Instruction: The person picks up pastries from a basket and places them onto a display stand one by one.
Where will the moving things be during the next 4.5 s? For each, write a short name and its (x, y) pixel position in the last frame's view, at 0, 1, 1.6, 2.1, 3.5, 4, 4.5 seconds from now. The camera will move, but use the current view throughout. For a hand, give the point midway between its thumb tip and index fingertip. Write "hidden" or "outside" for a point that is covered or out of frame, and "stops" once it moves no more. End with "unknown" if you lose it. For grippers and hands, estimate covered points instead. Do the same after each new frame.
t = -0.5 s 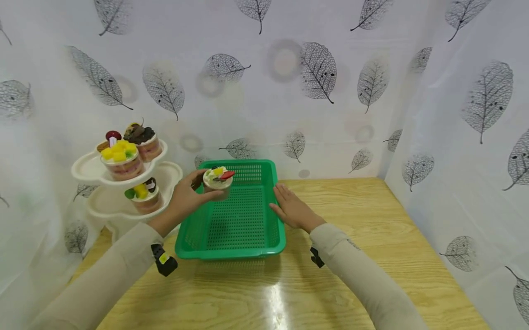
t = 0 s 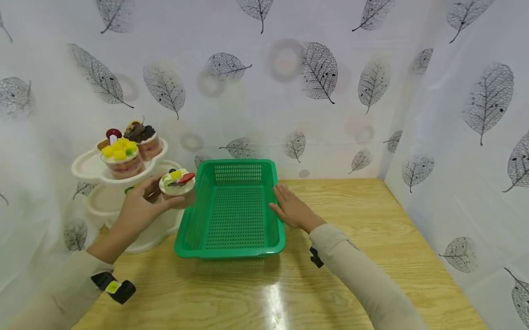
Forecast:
cream dessert cup with red and yellow fruit topping: (178, 186) (89, 207) (80, 204) (85, 204) (107, 196) stops
left hand: (173, 186) (81, 206) (67, 206) (75, 203) (105, 192) unknown

